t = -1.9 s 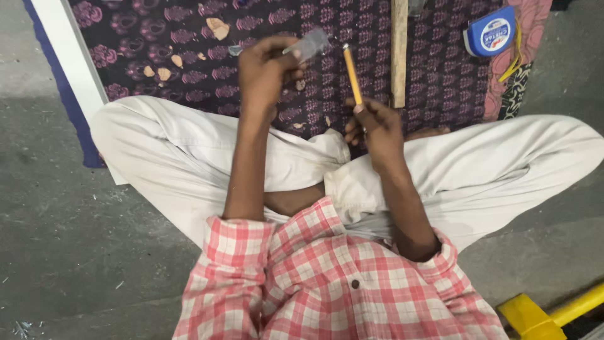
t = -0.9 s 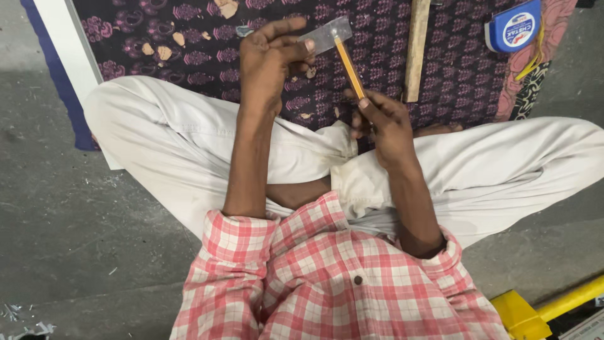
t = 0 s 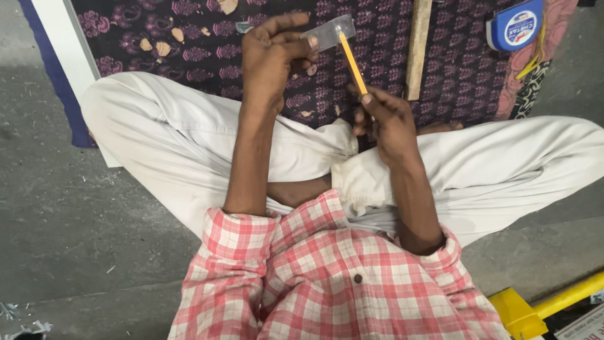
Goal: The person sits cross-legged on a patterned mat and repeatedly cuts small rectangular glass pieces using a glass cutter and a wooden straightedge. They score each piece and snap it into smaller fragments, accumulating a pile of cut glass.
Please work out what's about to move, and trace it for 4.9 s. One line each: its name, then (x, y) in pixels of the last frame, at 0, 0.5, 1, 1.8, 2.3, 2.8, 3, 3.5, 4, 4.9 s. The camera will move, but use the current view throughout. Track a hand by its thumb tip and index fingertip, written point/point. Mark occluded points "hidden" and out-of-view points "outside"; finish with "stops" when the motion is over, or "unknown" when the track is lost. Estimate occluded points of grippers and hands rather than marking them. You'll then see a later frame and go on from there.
yellow glass cutter: (356, 72) (362, 72) (352, 68) (353, 77) (354, 82) (366, 101) (360, 109) (360, 109) (360, 109) (343, 19)
wooden straightedge: (418, 45) (418, 45) (418, 45) (418, 45) (418, 45) (418, 45) (418, 45) (432, 55) (384, 64) (301, 73)
long clear glass strip: hidden hidden hidden outside outside outside outside outside (332, 63) (320, 42)
left hand: (312, 42)/(303, 18) (310, 42)/(300, 20) (314, 38)/(291, 12) (308, 95)/(306, 85) (318, 107)/(317, 97) (263, 56)/(249, 50) outside outside (297, 57)/(277, 17) (300, 74)/(273, 19)
right hand: (364, 98)/(351, 90) (371, 96)/(358, 88) (363, 99)/(348, 91) (335, 24)/(350, 11) (371, 88)/(369, 86) (367, 81)/(354, 85) outside (415, 75)/(437, 68) (370, 92)/(385, 80) (344, 50)/(343, 23)

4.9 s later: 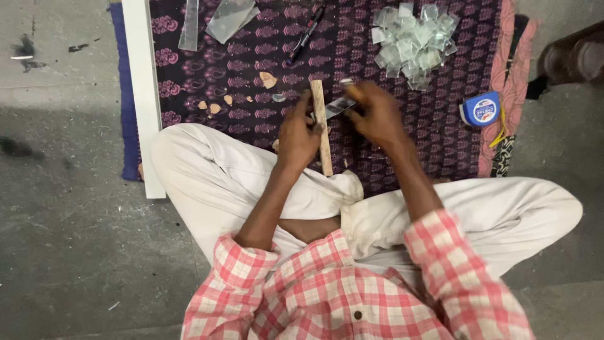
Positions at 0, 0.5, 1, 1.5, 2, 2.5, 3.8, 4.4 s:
yellow glass cutter: (354, 92) (346, 128) (360, 119) (379, 103) (373, 130) (370, 152) (363, 151) (353, 151)
long clear glass strip: (334, 108) (327, 127) (344, 121) stops
left hand: (320, 127)/(304, 90) (305, 125)/(299, 108) (323, 145)/(319, 98) (327, 145)/(325, 99) (330, 144)/(324, 97) (326, 142)/(321, 97) (331, 134)/(330, 93) (328, 138)/(328, 103)
right hand: (352, 113)/(353, 95) (351, 140)/(349, 121) (361, 134)/(363, 113) (366, 114)/(372, 108) (358, 137)/(366, 129) (355, 147)/(354, 137) (345, 137)/(346, 124) (341, 132)/(342, 121)

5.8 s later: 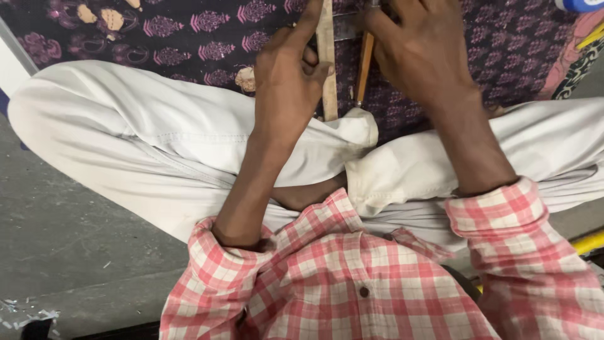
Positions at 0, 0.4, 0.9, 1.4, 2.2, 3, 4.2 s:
yellow glass cutter: (364, 64) (373, 59) (371, 47) (432, 70) (380, 80) (366, 69) (383, 94)
wooden straightedge: (327, 49) (323, 48) (327, 49) (331, 42) (335, 39) (338, 20) (349, 26)
long clear glass strip: (345, 26) (343, 25) (346, 18) (364, 6) stops
left hand: (327, 64)/outside (324, 66)/outside (329, 64)/outside (327, 59)/outside (329, 55)/(329, 5) (335, 50)/outside (345, 44)/outside
right hand: (383, 37)/(372, 27) (392, 35)/(381, 28) (390, 32)/(378, 16) (393, 30)/(402, 19) (350, 27)/(360, 22) (346, 31)/(355, 11) (365, 54)/(366, 34)

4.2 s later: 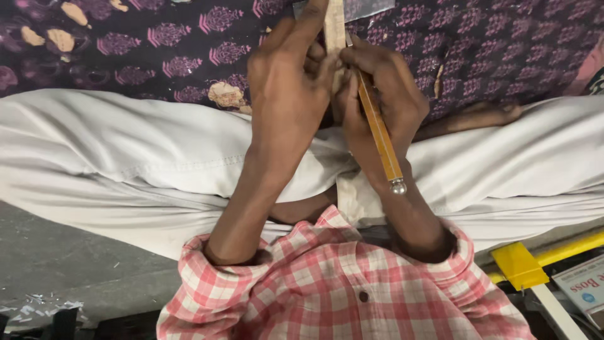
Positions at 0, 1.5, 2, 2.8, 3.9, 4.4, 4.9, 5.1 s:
yellow glass cutter: (374, 118) (393, 114) (414, 115) (391, 116) (352, 114) (364, 84) (377, 71) (376, 77)
wooden straightedge: (335, 38) (346, 50) (346, 52) (344, 38) (445, 13) stops
long clear glass strip: (351, 8) hidden hidden hidden (333, 13) (328, 22) (329, 18) (333, 15)
left hand: (331, 57)/outside (342, 53)/(336, 32) (339, 53)/(334, 31) (346, 45)/(341, 18) (295, 40)/outside (288, 49)/outside stops
right hand: (353, 72)/(351, 52) (365, 65)/(368, 52) (369, 53)/(374, 40) (363, 58)/(374, 55) (360, 129)/(347, 125) (378, 120)/(366, 102) (388, 114)/(373, 94) (386, 116)/(369, 96)

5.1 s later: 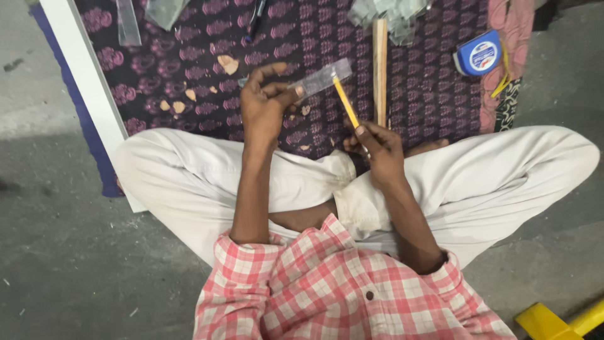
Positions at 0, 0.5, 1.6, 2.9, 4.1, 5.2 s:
long clear glass strip: (321, 79) (321, 80) (320, 75) (350, 35) (313, 61) (301, 58)
left hand: (300, 90)/(284, 67) (299, 91)/(284, 67) (297, 85)/(279, 60) (352, 36)/(346, 13) (299, 62)/(279, 44) (297, 62)/(277, 43)
right hand: (358, 129)/(347, 122) (361, 130)/(349, 123) (350, 133)/(338, 125) (349, 129)/(337, 128) (347, 127)/(336, 120) (345, 134)/(347, 125)

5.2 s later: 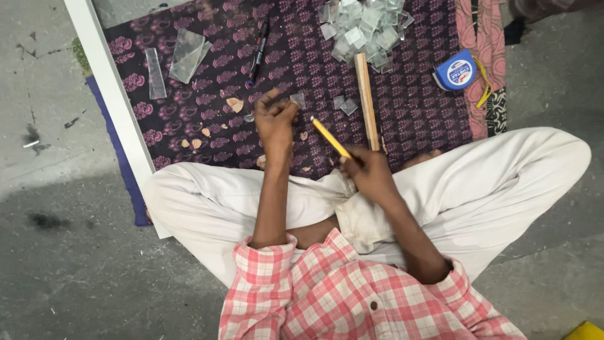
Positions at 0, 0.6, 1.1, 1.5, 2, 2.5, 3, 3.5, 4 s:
yellow glass cutter: (333, 142) (334, 153) (334, 153) (334, 153) (334, 153) (324, 159) (331, 141) (395, 93) (419, 102)
wide clear glass piece: (187, 56) (187, 56) (187, 56) (187, 56) (187, 56) (187, 56) (208, 86) (258, 116) (320, 124)
left hand: (294, 104)/(277, 91) (291, 104)/(271, 91) (291, 95)/(278, 84) (267, 91)/(264, 86) (216, 89)/(206, 82) (182, 84)/(157, 76) (221, 100)/(199, 100) (258, 124)/(253, 124) (307, 134)/(304, 131)
right hand: (342, 158)/(343, 150) (346, 111)/(335, 98) (332, 100)/(327, 100) (356, 78)/(351, 68) (365, 83)/(369, 72) (310, 150)/(324, 141) (324, 147)/(331, 135) (382, 99)/(394, 95) (357, 119)/(372, 104)

